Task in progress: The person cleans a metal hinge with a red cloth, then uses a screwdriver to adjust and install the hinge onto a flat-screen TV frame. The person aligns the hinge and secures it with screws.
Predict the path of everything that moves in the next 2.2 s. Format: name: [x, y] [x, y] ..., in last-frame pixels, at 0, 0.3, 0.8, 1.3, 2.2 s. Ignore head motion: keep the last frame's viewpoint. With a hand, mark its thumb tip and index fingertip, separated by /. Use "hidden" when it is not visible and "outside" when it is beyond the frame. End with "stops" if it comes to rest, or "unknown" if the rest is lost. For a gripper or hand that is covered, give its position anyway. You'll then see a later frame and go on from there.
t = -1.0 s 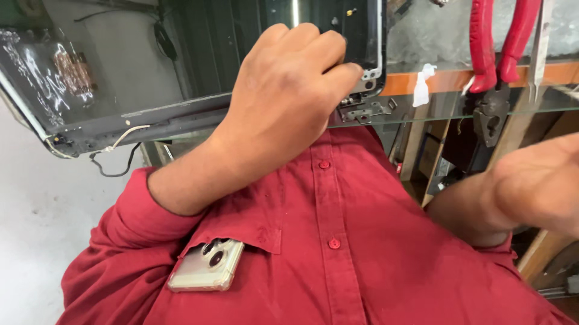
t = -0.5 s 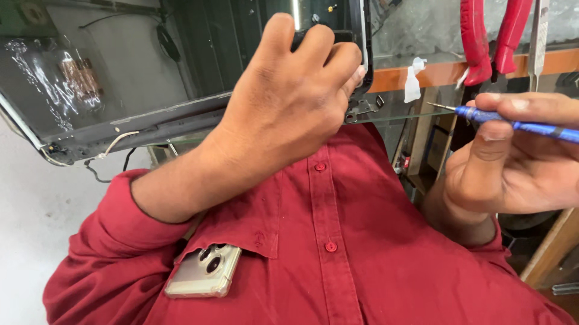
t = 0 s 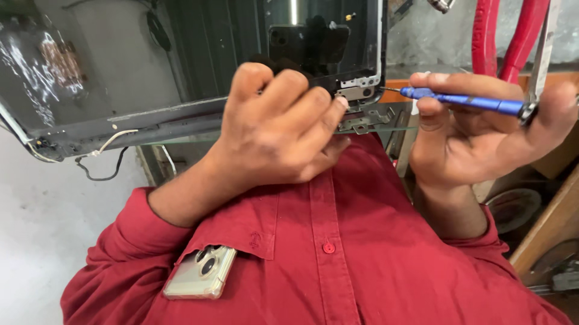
blue precision screwdriver: [466, 100] [487, 100] [520, 149] [398, 133] [396, 155]
left hand: [333, 127]/[336, 100] [344, 103]/[344, 108] [345, 107]/[344, 109] [325, 103]/[318, 92] [326, 106]/[319, 88]
right hand: [431, 98]/[574, 100] [448, 94]/outside [448, 134]/[493, 100] [404, 109]/[386, 102] [393, 111]/[386, 108]

